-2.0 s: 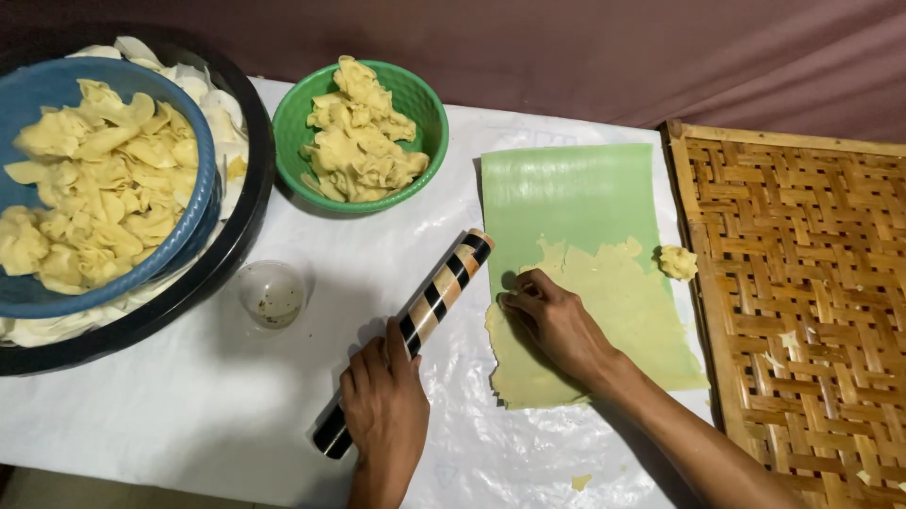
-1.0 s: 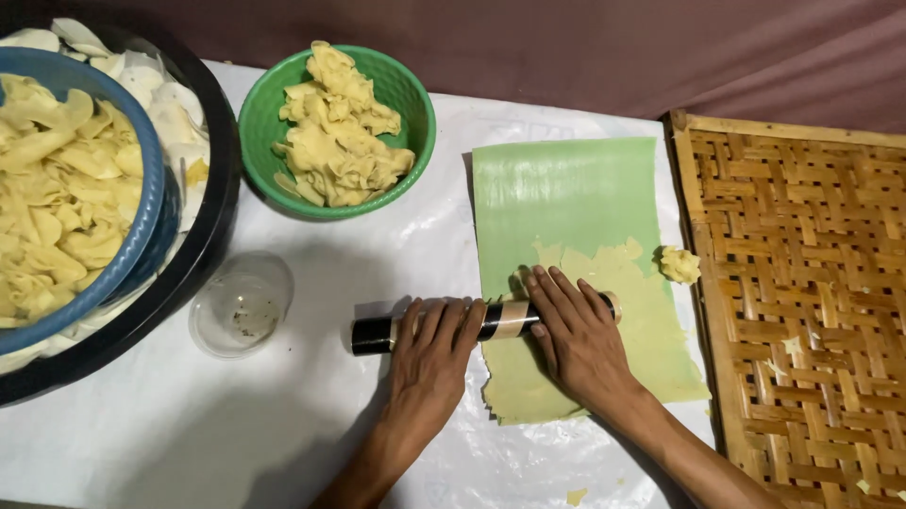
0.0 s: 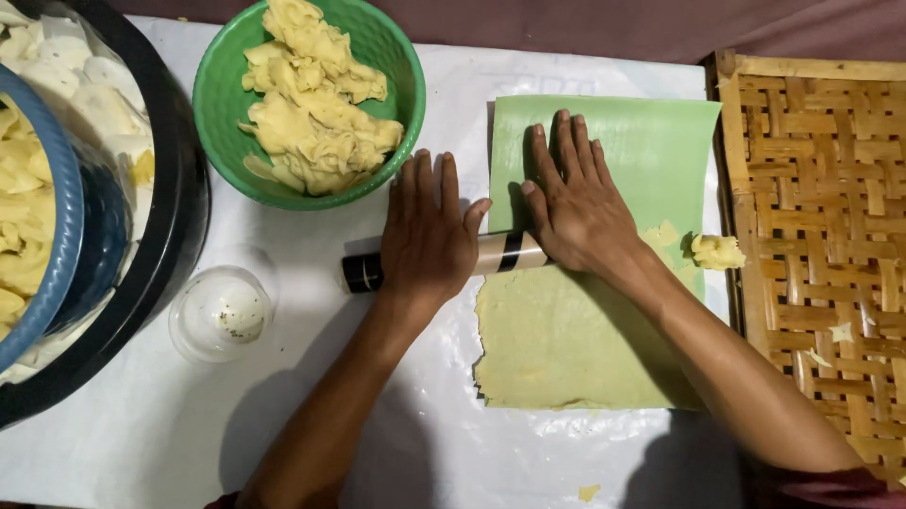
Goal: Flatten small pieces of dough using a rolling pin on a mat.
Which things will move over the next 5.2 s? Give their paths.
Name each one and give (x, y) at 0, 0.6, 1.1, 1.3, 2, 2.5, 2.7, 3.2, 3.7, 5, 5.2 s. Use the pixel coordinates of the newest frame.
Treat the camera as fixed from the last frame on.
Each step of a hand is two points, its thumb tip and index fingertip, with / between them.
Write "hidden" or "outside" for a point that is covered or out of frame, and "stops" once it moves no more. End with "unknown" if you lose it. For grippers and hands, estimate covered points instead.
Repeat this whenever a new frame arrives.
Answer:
black-striped rolling pin: (484, 256) (465, 259) (475, 282) (489, 313) (485, 295) (474, 243) (472, 244) (484, 271) (515, 303) (520, 400) (523, 365)
left hand: (489, 202)/(447, 158) (472, 287)/(456, 244) (478, 273)/(444, 230) (498, 328)/(469, 276) (504, 297)/(461, 246) (482, 264)/(455, 219) (460, 272)/(449, 226) (482, 273)/(457, 246) (529, 334)/(494, 277) (456, 431)/(501, 378) (519, 358)/(491, 295)
right hand: (523, 184)/(535, 129) (520, 159)/(536, 123) (507, 233)/(506, 174) (526, 289)/(530, 231) (516, 265)/(519, 206) (502, 170)/(510, 123) (516, 188)/(519, 146) (495, 210)/(494, 160) (545, 294)/(545, 235) (569, 473)/(564, 428) (536, 371)/(549, 302)

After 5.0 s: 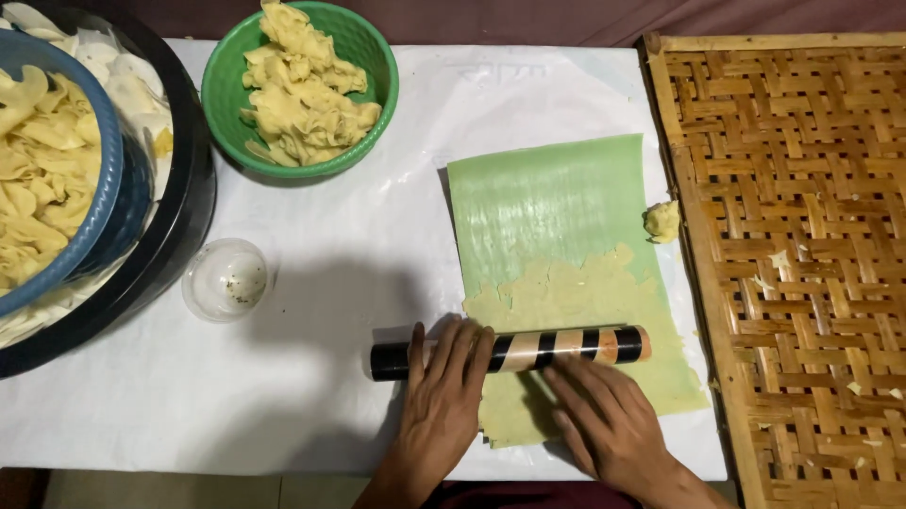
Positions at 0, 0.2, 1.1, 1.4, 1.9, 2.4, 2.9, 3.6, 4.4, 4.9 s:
black-striped rolling pin: (510, 352) (510, 319) (518, 346) (517, 320) (514, 347) (514, 352) (517, 352) (519, 365) stops
small lump of dough: (662, 221) (662, 221) (662, 221) (662, 221) (666, 226) (668, 238) (670, 198) (673, 198) (677, 227) (677, 227)
left hand: (451, 385)/(490, 331) (506, 312)/(478, 256) (522, 352)/(490, 293) (517, 295)/(490, 244) (519, 359)/(501, 301) (518, 365)/(503, 309) (523, 363)/(505, 307) (467, 386)/(501, 345) (465, 387)/(502, 341) (485, 379)/(498, 340)
right hand: (557, 414)/(551, 373) (522, 323)/(532, 260) (533, 365)/(547, 305) (527, 314)/(540, 254) (689, 215)/(675, 215) (681, 233)/(684, 227) (691, 224)/(684, 192) (714, 231)/(684, 196) (515, 305)/(505, 300) (533, 346)/(514, 326)

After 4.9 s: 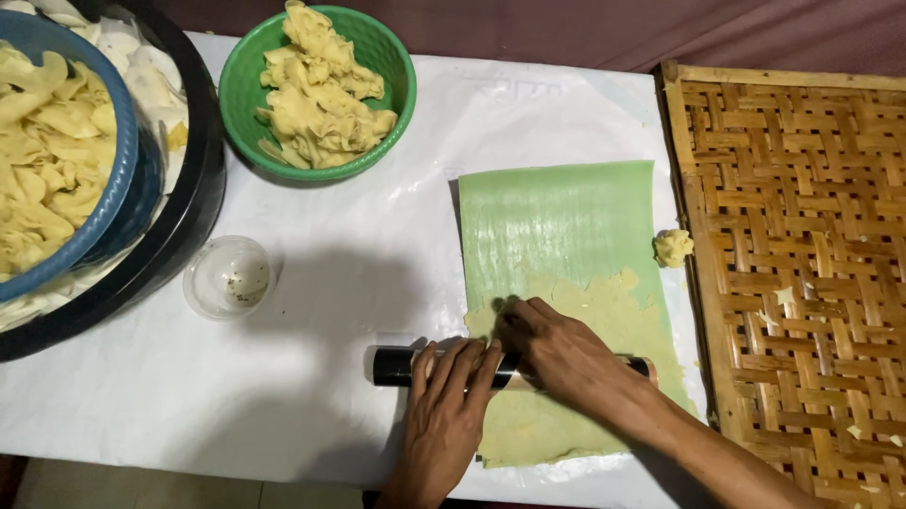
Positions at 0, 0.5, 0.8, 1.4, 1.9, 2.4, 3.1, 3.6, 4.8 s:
black-striped rolling pin: (514, 370) (515, 323) (507, 294) (497, 278) (476, 261) (444, 307) (417, 301) stops
left hand: (480, 383)/(496, 343) (511, 347)/(492, 296) (504, 277)/(468, 235) (491, 244)/(443, 195) (464, 287)/(453, 248) (436, 334)/(414, 301) (410, 331)/(388, 298) (407, 331)/(387, 299) (413, 338)/(389, 304)
right hand: (528, 353)/(511, 333) (543, 325)/(539, 278) (520, 263)/(516, 219) (499, 217)/(504, 165) (588, 222)/(587, 220) (687, 254)/(689, 239) (697, 240)/(690, 238) (702, 277)/(702, 245) (523, 324)/(514, 299)

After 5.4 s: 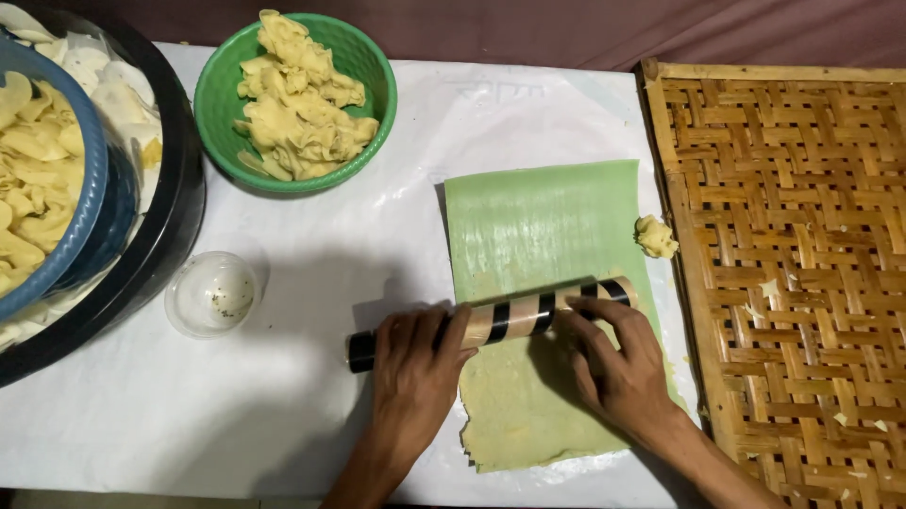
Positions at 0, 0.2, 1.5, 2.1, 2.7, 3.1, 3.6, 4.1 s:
black-striped rolling pin: (491, 322) (499, 328) (482, 249) (485, 252) (482, 251) (445, 259) (423, 290) (475, 334)
tiny pinch of dough: hidden hidden hidden hidden hidden (506, 306) (464, 294) hidden
left hand: (468, 350)/(466, 311) (477, 347)/(477, 307) (485, 270)/(464, 233) (481, 272)/(464, 235) (469, 275)/(460, 239) (427, 296)/(404, 258) (408, 324)/(385, 291) (458, 355)/(454, 321)
right hand: (578, 342)/(567, 315) (548, 333)/(544, 289) (546, 156)/(549, 127) (653, 260)/(651, 251) (680, 269)/(662, 243) (503, 306)/(498, 301) (478, 346)/(457, 307) (525, 343)/(523, 303)

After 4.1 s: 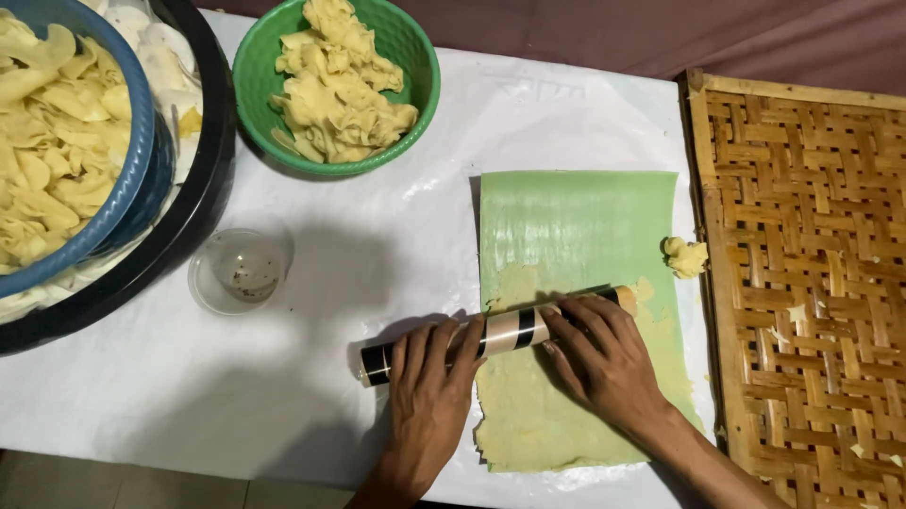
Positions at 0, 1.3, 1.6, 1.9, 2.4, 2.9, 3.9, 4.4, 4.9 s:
black-striped rolling pin: (497, 334) (491, 259) (483, 248) (484, 277) (499, 319) (506, 320) (503, 276) stops
small lump of dough: (684, 256) (684, 256) (684, 256) (684, 256) (684, 256) (684, 256) (690, 260) (683, 269) (688, 288)
left hand: (478, 353)/(479, 318) (487, 225)/(440, 180) (484, 265)/(455, 225) (477, 301)/(463, 253) (493, 333)/(470, 274) (502, 337)/(482, 282) (501, 244)/(473, 199) (500, 241)/(472, 199) (493, 237)/(472, 198)
right hand: (546, 348)/(549, 307) (520, 210)/(523, 156) (501, 200)/(517, 151) (498, 228)/(504, 183) (529, 320)/(534, 265) (523, 333)/(538, 274) (690, 279)/(687, 268) (678, 289)/(679, 288) (699, 315)/(689, 293)

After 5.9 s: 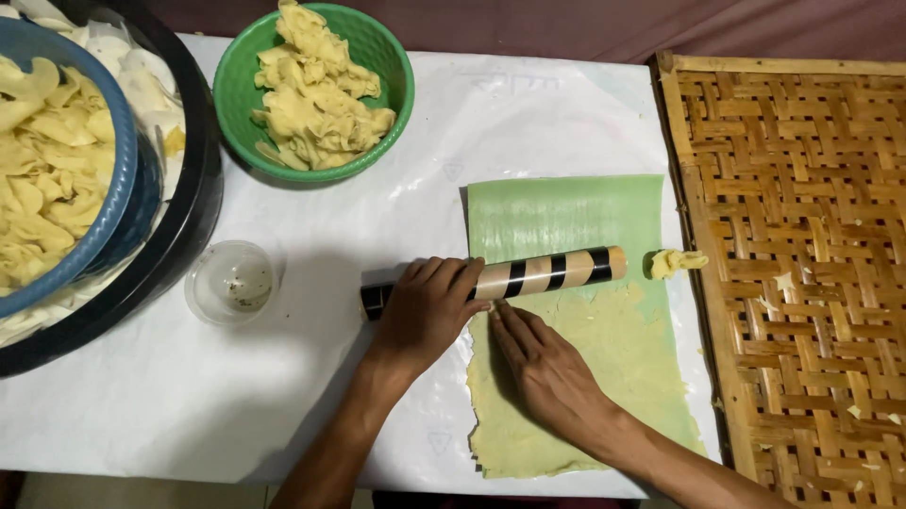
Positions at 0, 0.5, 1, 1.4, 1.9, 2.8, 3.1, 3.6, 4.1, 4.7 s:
black-striped rolling pin: (493, 281) (498, 336) (493, 303) (489, 297) (479, 253) (476, 264) (475, 262) (478, 264) (481, 259) (482, 256)
small lump of dough: (675, 263) (675, 263) (675, 263) (675, 263) (675, 263) (651, 288) (670, 249) (674, 249) (688, 254) (688, 254)
tiny pinch of dough: hidden hidden hidden hidden hidden hidden hidden hidden (622, 297) (543, 279)
left hand: (491, 304)/(481, 265) (493, 351)/(491, 319) (488, 281)/(465, 242) (494, 276)/(460, 230) (490, 267)/(470, 236) (491, 280)/(470, 244) (492, 279)/(472, 243) (494, 280)/(473, 242) (496, 278)/(477, 239) (494, 277)/(476, 235)
right hand: (511, 352)/(493, 310) (543, 352)/(547, 309) (522, 276)/(517, 233) (513, 268)/(517, 217) (518, 165)/(530, 122) (669, 312)/(662, 285) (685, 266)/(691, 262) (681, 287)/(670, 277) (628, 306)/(626, 292) (556, 316)/(538, 295)

